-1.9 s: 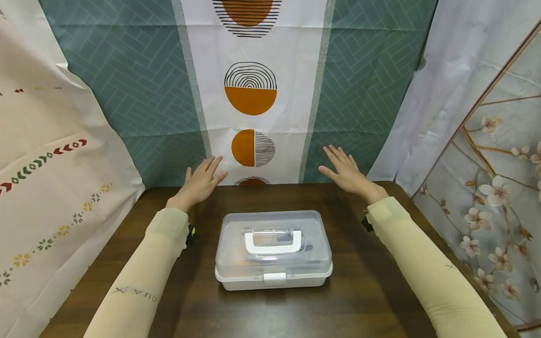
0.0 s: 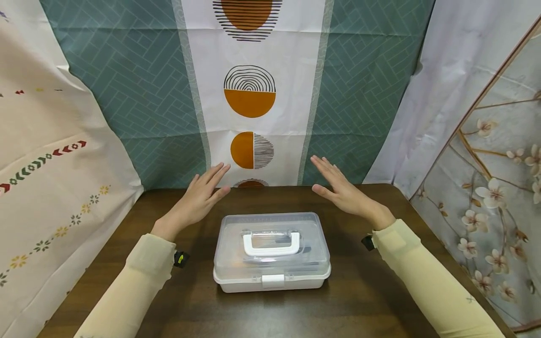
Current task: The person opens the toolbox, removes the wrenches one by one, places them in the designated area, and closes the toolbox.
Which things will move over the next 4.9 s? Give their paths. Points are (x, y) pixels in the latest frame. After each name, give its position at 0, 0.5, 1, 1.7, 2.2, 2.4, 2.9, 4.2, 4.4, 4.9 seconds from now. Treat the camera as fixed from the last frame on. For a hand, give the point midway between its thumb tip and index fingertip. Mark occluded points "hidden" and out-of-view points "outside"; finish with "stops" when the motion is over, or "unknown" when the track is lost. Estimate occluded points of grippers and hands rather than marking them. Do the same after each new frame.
right hand: (310, 172) (305, 179) (301, 186) (296, 198) (292, 207) (291, 217) (291, 232) (288, 263) stops

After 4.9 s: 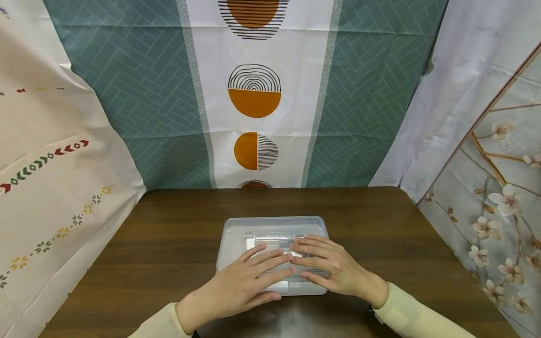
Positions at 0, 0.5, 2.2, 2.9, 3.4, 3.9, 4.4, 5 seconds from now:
left hand: (284, 284) (287, 296) (285, 297) (284, 297) (280, 304) stops

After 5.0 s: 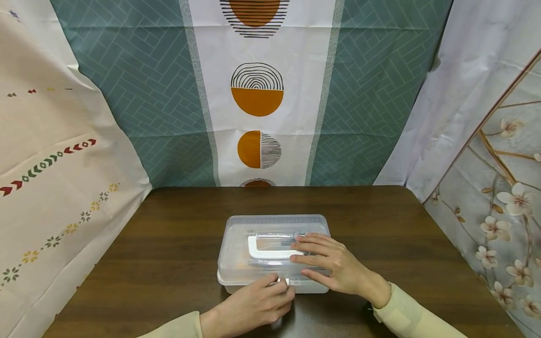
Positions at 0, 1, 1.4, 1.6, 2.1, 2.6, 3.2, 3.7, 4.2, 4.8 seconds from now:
left hand: (282, 303) (280, 303) (279, 302) (279, 302) (277, 302) (279, 305) (282, 298) (282, 294) (283, 301) (283, 317)

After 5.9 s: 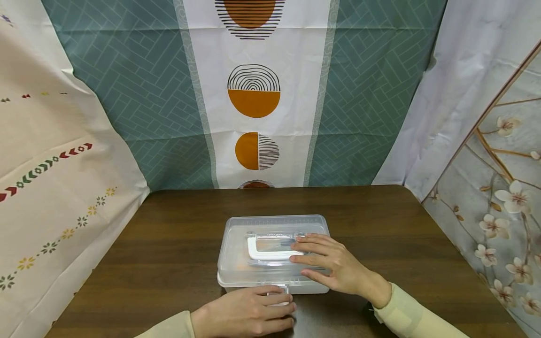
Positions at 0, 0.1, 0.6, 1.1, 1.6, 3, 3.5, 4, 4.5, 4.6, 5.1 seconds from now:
left hand: (284, 324) (282, 318) (274, 289) (256, 280) (248, 278) (245, 270) (245, 261) (244, 253) stops

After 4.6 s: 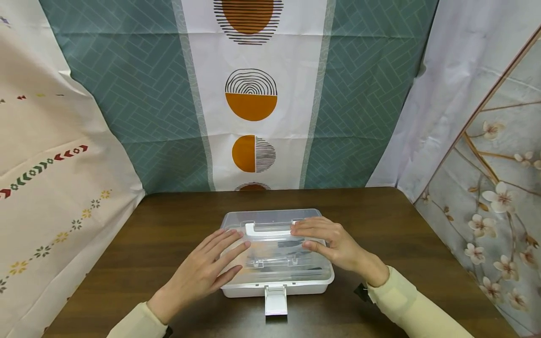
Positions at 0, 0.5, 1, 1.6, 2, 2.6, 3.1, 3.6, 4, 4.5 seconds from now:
left hand: (242, 255) (241, 251) (241, 246) (241, 243) (240, 242) stops
right hand: (295, 241) (295, 235) (296, 231) (298, 242) (298, 241) (299, 241) (329, 212) (327, 224) (323, 235) (317, 241)

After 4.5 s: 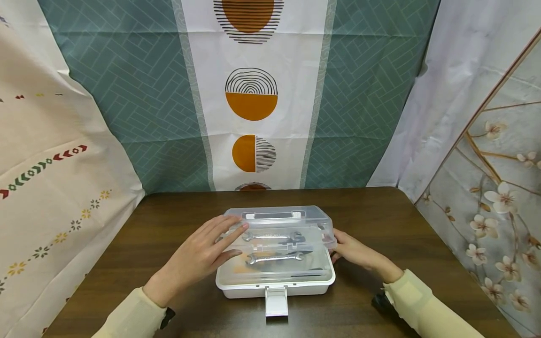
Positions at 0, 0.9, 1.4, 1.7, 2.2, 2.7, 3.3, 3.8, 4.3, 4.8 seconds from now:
white plastic toolbox with clear lid: (275, 252) (275, 248) (275, 246) (275, 245) (274, 243) stops
left hand: (241, 240) (240, 219) (241, 213) (240, 209) (239, 201) (238, 196) (225, 193) (218, 200) (219, 207) (221, 205)

